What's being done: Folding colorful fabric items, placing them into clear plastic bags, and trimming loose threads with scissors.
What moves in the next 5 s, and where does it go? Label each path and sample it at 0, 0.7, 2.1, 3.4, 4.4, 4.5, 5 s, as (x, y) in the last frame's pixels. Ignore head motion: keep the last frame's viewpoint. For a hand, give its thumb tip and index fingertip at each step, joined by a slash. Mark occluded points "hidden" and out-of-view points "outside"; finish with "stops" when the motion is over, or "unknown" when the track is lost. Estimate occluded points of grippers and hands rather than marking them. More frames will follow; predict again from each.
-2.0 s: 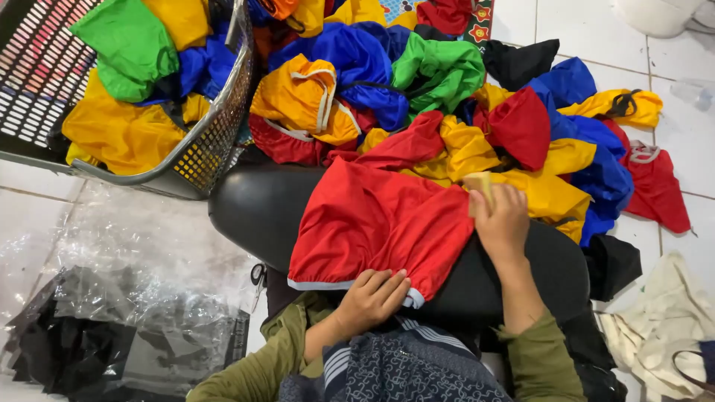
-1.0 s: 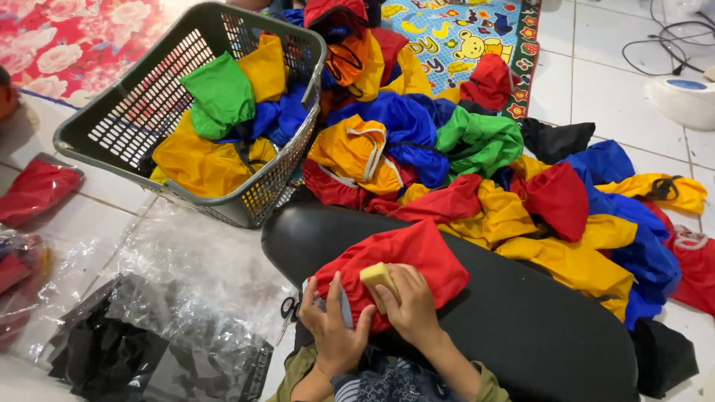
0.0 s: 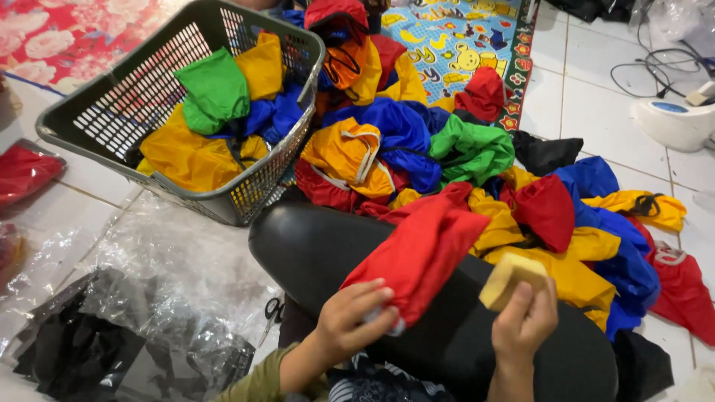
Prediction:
red fabric cover with grey trim: (416, 255) (430, 290) (418, 291) (414, 301) (425, 310) (434, 309) (442, 299)
yellow sponge pad: (513, 280) (394, 292) (504, 342) (452, 282) (480, 293) (425, 299) (491, 337)
left hand: (392, 314)/(394, 314) (424, 365)/(425, 367) (408, 294)/(391, 281) (401, 282)/(388, 281) (411, 342)/(406, 346) (411, 341)/(402, 348) (420, 325)/(416, 333)
right hand: (528, 282)/(519, 276) (398, 299)/(411, 292) (425, 315)/(432, 292) (457, 281)/(459, 261) (481, 292)/(487, 278) (422, 311)/(425, 295) (497, 341)/(502, 315)

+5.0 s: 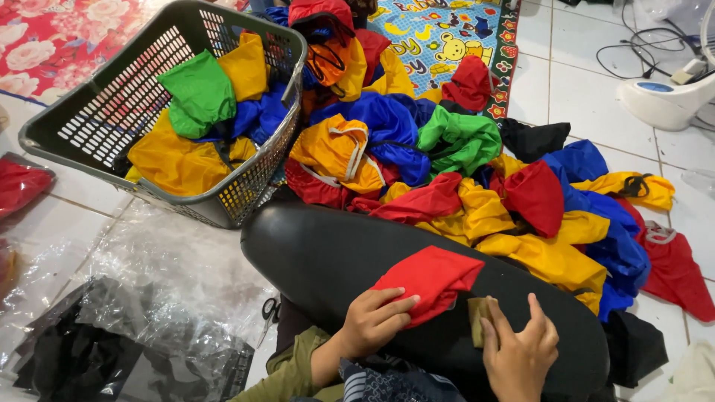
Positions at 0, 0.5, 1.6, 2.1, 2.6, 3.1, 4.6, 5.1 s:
red fabric cover with grey trim: (428, 285) (430, 285) (415, 297) (424, 300) (423, 297) (434, 306) (419, 317) (405, 285)
clear plastic bag: hidden hidden hidden hidden (173, 268) (346, 241) (403, 216) (383, 241)
left hand: (408, 311)/(404, 319) (430, 353)/(432, 350) (228, 300)/(200, 285) (223, 294)/(198, 280) (170, 252)/(167, 257) (380, 245)/(365, 225) (373, 279)/(390, 261) (354, 299)/(368, 289)
right hand: (487, 323)/(491, 299) (443, 291)/(439, 280) (423, 294)/(430, 278) (430, 298)/(437, 281) (428, 299)/(434, 280) (463, 310)/(449, 292) (424, 352)/(453, 329) (404, 294)/(402, 283)

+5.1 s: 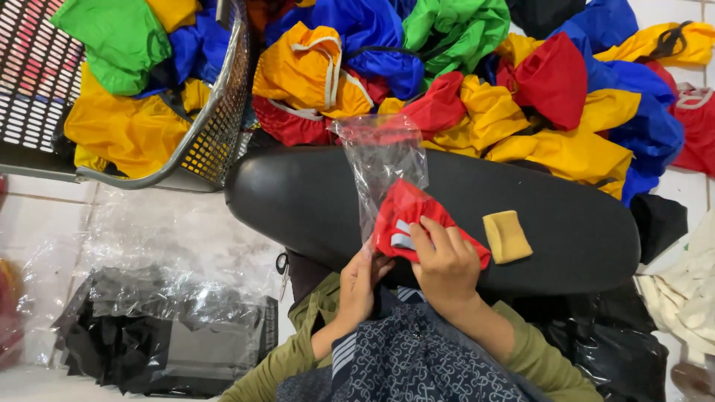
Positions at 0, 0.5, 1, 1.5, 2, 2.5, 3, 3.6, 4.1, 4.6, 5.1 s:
red fabric cover with grey trim: (419, 227) (406, 224) (395, 228) (379, 237) (389, 226) (397, 207) (374, 163) (375, 168) (400, 222) (398, 231) (400, 228)
clear plastic bag: (385, 179) (388, 181) (392, 192) (381, 187) (394, 188) (396, 186) (373, 196) (381, 203) (396, 242) (393, 235) (397, 227)
left hand: (366, 249)/(378, 232) (371, 254)/(378, 231) (365, 261)/(383, 250) (403, 240)/(411, 213) (352, 252)/(332, 222) (349, 257)/(349, 232) (334, 271)/(318, 238) (334, 223)/(343, 219) (367, 282)/(378, 274) (364, 257)/(374, 249) (358, 222)/(364, 242)
right hand: (419, 237)/(415, 225) (401, 250)/(383, 237) (398, 277)/(380, 268) (372, 295)/(364, 285) (387, 275)/(371, 262) (384, 281)/(382, 269) (344, 240)/(345, 193) (434, 227)/(426, 219) (433, 296)/(428, 286) (440, 241)/(435, 247) (442, 250)/(457, 248)

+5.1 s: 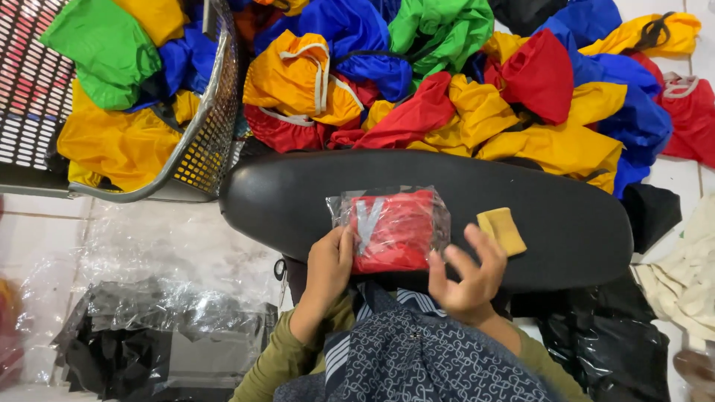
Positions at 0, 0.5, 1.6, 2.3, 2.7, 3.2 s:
red fabric cover with grey trim: (392, 231) (389, 232) (386, 230) (396, 212) stops
clear plastic bag: (389, 230) (383, 229) (381, 227) (392, 212) stops
left hand: (349, 227)/(357, 247) (352, 228)/(325, 209) (390, 245)/(355, 202) (388, 260)/(399, 250) (376, 265)/(385, 256) (385, 261)/(386, 251)
right hand: (432, 252)/(447, 249) (372, 261)/(356, 232) (393, 213)/(391, 178) (397, 267)/(392, 260) (377, 257)/(370, 219) (381, 251)/(371, 217)

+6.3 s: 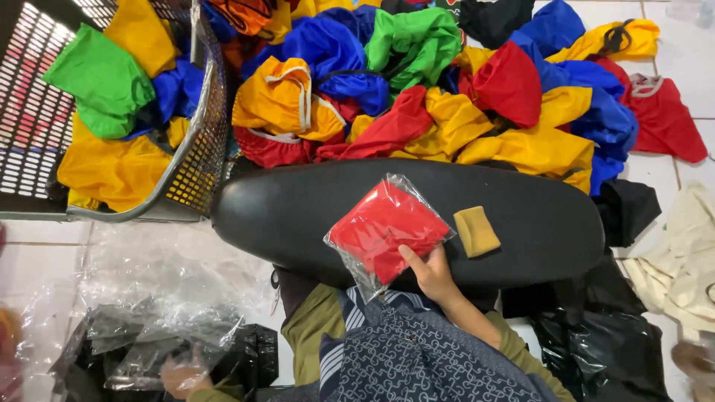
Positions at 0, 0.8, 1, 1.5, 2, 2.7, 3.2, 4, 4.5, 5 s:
red fabric cover with grey trim: (388, 230) (387, 232) (388, 232) (396, 232) (397, 234) (485, 250) (419, 269) (384, 283) (387, 283) (381, 277)
clear plastic bag: (387, 236) (386, 238) (388, 236) (394, 236) (395, 239) (485, 256) (419, 275) (385, 289) (387, 288) (382, 282)
black plastic mailer bag: hidden (109, 373) (117, 338) (303, 187) (304, 177) (347, 197) (347, 188) (330, 203) stops
left hand: (198, 340)/(168, 353) (30, 375)/(24, 369) (56, 323)/(48, 309) (295, 145)/(270, 120) (331, 226)/(327, 201) (364, 246)/(365, 236) (369, 236)/(368, 234) (371, 244)/(390, 221) (370, 259)/(390, 234) (336, 261)/(315, 238)
right hand: (401, 247)/(402, 226) (401, 248)/(402, 227) (403, 248)/(404, 226) (405, 249)/(408, 225) (413, 253)/(418, 228) (509, 258)/(515, 231) (444, 256)/(464, 236) (403, 260)/(394, 238) (397, 271)/(398, 240) (397, 319)/(383, 279)

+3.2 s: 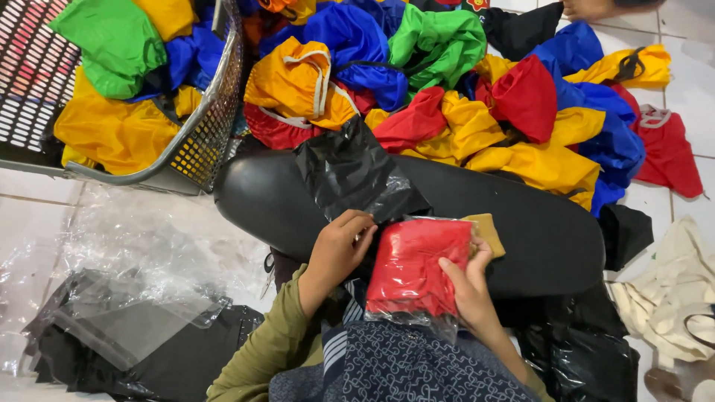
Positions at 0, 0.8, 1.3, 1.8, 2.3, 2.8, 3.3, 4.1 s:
red fabric cover with grey trim: (419, 268) (382, 278) (386, 278) (382, 272) (370, 271) (369, 266) (383, 259) (353, 258)
clear plastic bag: (418, 274) (382, 284) (385, 283) (383, 276) (372, 276) (370, 273) (384, 267) (361, 266)
black plastic mailer bag: (357, 179) (337, 191) (338, 199) (339, 193) (333, 192) (354, 186) (368, 188) (360, 199)
left hand: (374, 229)/(372, 227) (373, 238)/(395, 217) (371, 253)/(394, 230) (337, 250)/(319, 225) (320, 226)/(366, 220) (331, 220)/(378, 221) (347, 235)/(378, 245) (353, 263)/(374, 252)
right hand: (446, 258)/(467, 240) (404, 257)/(397, 234) (397, 268)/(401, 237) (393, 315)/(385, 273) (394, 296)/(378, 260) (388, 288)/(368, 256) (396, 277)/(377, 267) (381, 277)/(358, 258)

